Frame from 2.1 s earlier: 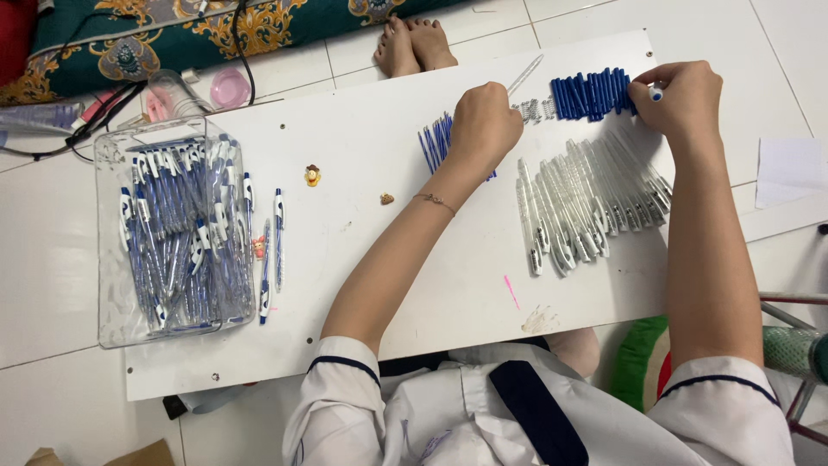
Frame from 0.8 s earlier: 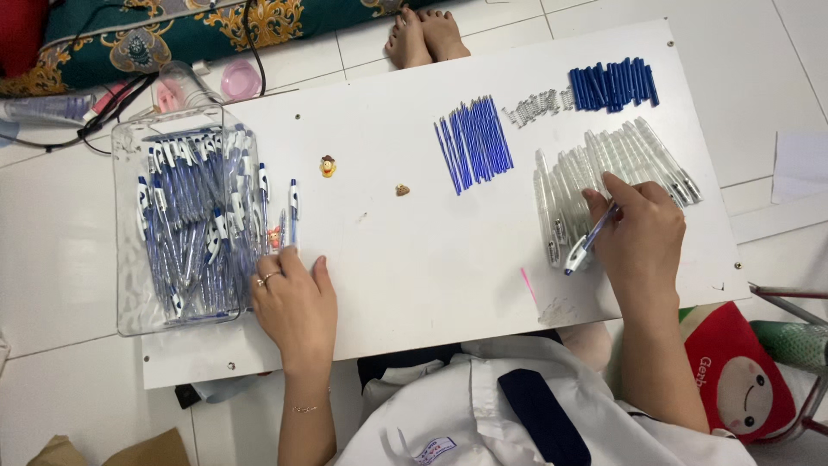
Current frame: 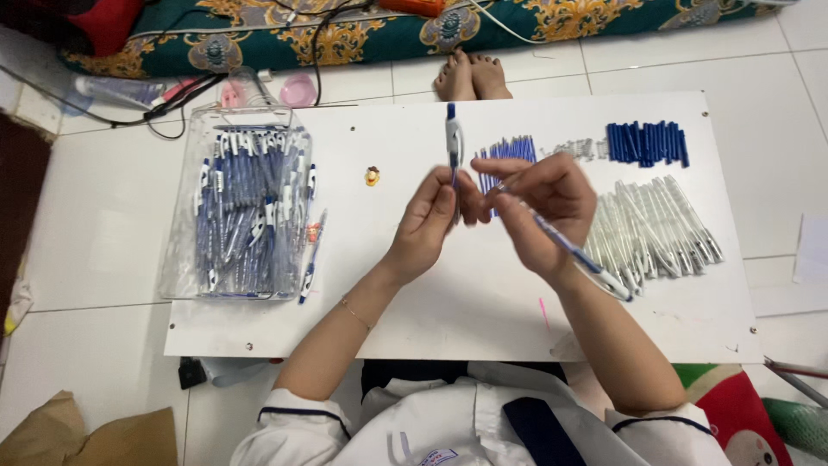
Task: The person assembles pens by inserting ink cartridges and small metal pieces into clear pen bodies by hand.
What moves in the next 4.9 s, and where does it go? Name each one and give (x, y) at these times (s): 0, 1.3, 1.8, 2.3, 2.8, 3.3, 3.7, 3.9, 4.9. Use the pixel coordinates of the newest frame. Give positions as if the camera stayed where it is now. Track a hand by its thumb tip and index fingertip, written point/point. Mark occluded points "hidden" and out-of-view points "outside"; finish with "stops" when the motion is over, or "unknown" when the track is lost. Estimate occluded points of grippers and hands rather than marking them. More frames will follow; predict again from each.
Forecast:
blue and white retractable pen: (565, 243) (596, 231) (600, 222) (626, 209) (684, 124) (678, 121) (556, 212) (571, 195) (548, 273)
clear pen with white clip: (454, 162) (483, 205) (504, 215) (502, 216) (494, 233) (470, 230) (496, 177) (518, 154) (571, 207)
dark blue pen plunger: (450, 113) (503, 162) (537, 178) (545, 170) (662, 128) hidden hidden hidden hidden
left hand: (452, 187)/(478, 187) (464, 220)/(487, 239) (478, 227)/(497, 248) (482, 229)/(498, 245) (496, 252)/(500, 180) (464, 194)/(475, 187) (447, 186)/(451, 178) (466, 200)/(483, 195) (466, 200)/(460, 215)
right hand: (497, 195)/(514, 191) (578, 182)/(517, 180) (558, 158)/(545, 161) (568, 140)/(559, 145) (650, 112)/(660, 115) (655, 105)/(655, 109) (487, 190)/(483, 144) (507, 141)/(508, 122) (530, 256)/(513, 246)

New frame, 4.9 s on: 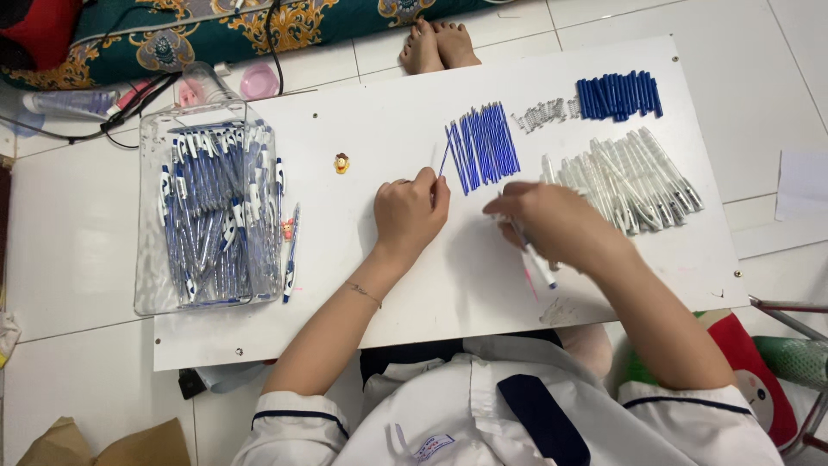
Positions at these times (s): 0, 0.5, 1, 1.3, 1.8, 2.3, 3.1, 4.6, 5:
blue and white retractable pen: (528, 246) (535, 242) (549, 203) (563, 115) (620, 198) (597, 213) (486, 166) (489, 231) (481, 232)
clear pen with white clip: (291, 254) (291, 254) (291, 254) (291, 254) (285, 238) (306, 217) (370, 153) (380, 159) (348, 149)
blue ink refill: (444, 158) (455, 146) hidden hidden hidden hidden hidden hidden hidden
dark blue pen plunger: hidden hidden hidden hidden hidden hidden hidden (453, 190) (428, 182)
left hand: (439, 180)/(434, 196) (490, 176)/(461, 172) (449, 170)/(438, 159) (336, 222)/(326, 203) (307, 218)/(303, 202) (310, 221)/(316, 211) (354, 131)/(352, 102) (367, 144)/(357, 126) (328, 129)/(315, 104)
right hand: (508, 231)/(490, 222) (518, 227)/(516, 215) (555, 184)/(536, 169) (581, 122)/(558, 120) (613, 170)/(619, 149) (601, 187)/(614, 162) (446, 175)/(441, 166) (464, 170)/(456, 165) (430, 183)/(432, 202)

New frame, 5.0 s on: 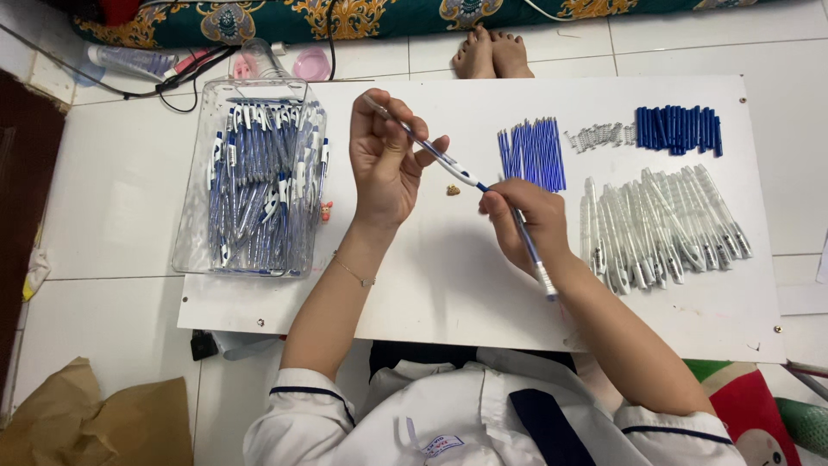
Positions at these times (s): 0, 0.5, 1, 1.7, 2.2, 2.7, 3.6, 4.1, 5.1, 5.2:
blue and white retractable pen: (529, 246) (536, 235) (524, 240) (539, 227) (552, 211) (610, 185) (552, 207) (758, 134) (644, 227) (589, 286)
clear pen with white clip: (424, 144) (407, 140) (413, 139) (363, 121) (394, 146) (478, 177) (467, 198) (595, 123) (581, 197) (568, 228)
blue ink refill: hidden (465, 196) (458, 194) (464, 170) (485, 150) (586, 101) hidden hidden hidden hidden
dark blue pen plunger: (483, 188) hidden hidden hidden hidden (519, 181) (500, 182) (721, 115) hidden hidden
left hand: (394, 120)/(385, 94) (381, 117)/(377, 88) (395, 112)/(386, 86) (340, 91)/(336, 65) (410, 108)/(410, 103) (504, 187)/(498, 187) (500, 170)/(496, 178) (591, 131)/(583, 141) (550, 139)/(585, 138) (543, 166)/(579, 165)
right hand: (486, 189)/(482, 207) (473, 208)/(475, 219) (469, 209)/(461, 202) (483, 193)/(483, 202) (503, 181)/(502, 178) (555, 135)/(549, 143) (508, 162)/(505, 163) (715, 99)/(717, 104) (594, 183)/(594, 158) (540, 236)/(551, 207)

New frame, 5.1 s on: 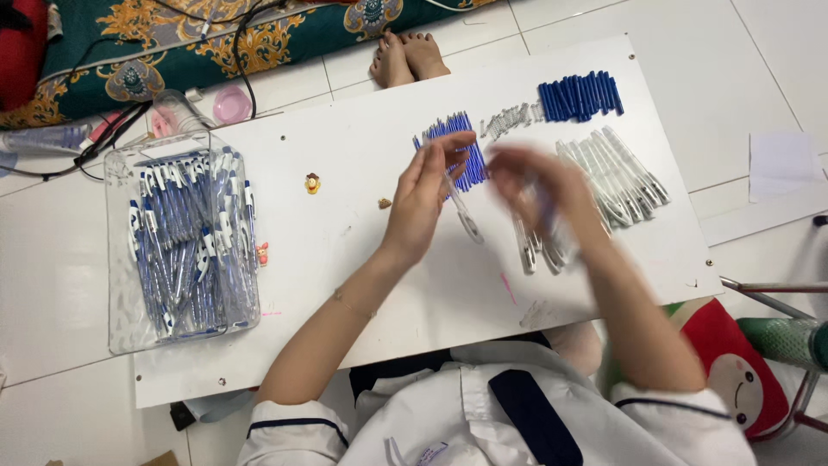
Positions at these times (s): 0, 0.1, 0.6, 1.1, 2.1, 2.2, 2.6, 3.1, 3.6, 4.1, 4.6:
blue and white retractable pen: (543, 207) (502, 276) (501, 344) (603, 250) (565, 264) (567, 266) (523, 289) (468, 277) (488, 224) (477, 214) (479, 214)
clear pen with white clip: (457, 201) (454, 231) hidden hidden hidden hidden hidden hidden hidden hidden hidden
bunch of blue and white pens: hidden hidden hidden hidden (148, 204) (136, 203) (310, 205) (323, 221) (311, 232) stops
clear pen with white clip: hidden hidden hidden hidden hidden hidden hidden hidden (340, 199) (396, 199) (406, 202)
dark blue pen plunger: hidden hidden hidden hidden hidden hidden hidden hidden (348, 159) (382, 151) (397, 154)
left hand: (434, 145)/(470, 134) (434, 172)/(473, 161) (424, 285)/(423, 237) (173, 185)/(154, 197) (154, 233)/(141, 246) (139, 234)/(125, 238) (274, 235)/(274, 226) (313, 243)/(295, 214) (347, 212)/(351, 195) (390, 206)/(412, 195) (403, 208)/(424, 198)
right hand: (489, 175)/(485, 151) (447, 239)/(451, 209) (459, 302)/(463, 278) (606, 215)/(604, 199) (542, 209)/(546, 198) (542, 212)/(544, 202) (483, 221)/(481, 211) (408, 232)/(396, 220) (426, 210)/(432, 191) (414, 209)/(416, 207) (418, 206)/(419, 202)

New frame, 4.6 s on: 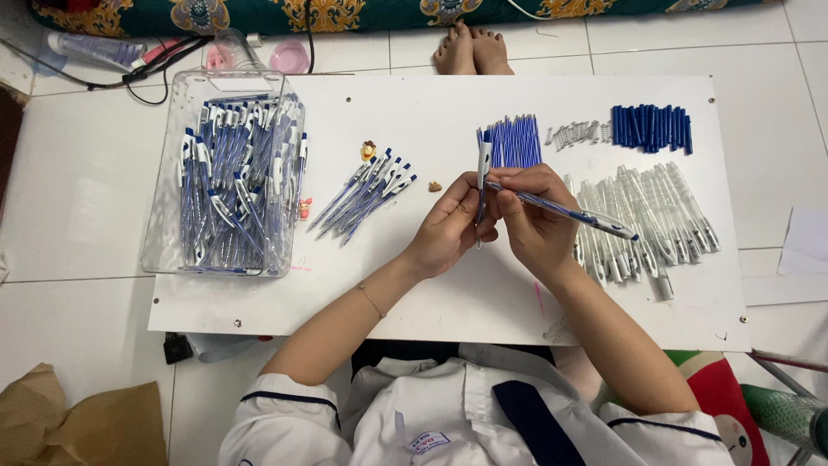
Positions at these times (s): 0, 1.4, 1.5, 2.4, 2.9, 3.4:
blue and white retractable pen: (564, 211) (621, 214) (645, 214) (753, 126) (681, 106) (670, 148)
clear pen with white clip: (481, 185) (496, 205) (502, 205) (489, 236) (493, 239) (515, 173)
dark blue pen plunger: (486, 136) (558, 172) (587, 161) (701, 109) (672, 126) hidden
left hand: (477, 191)/(501, 185) (490, 200)/(510, 210) (492, 204)/(514, 201) (502, 218)/(520, 200) (495, 194)/(493, 191) (470, 185)/(476, 173)
right hand: (504, 190)/(503, 186) (597, 144)/(582, 150) (632, 141)/(615, 142) (708, 64)/(707, 80) (662, 95)/(673, 102) (621, 127)/(620, 104)

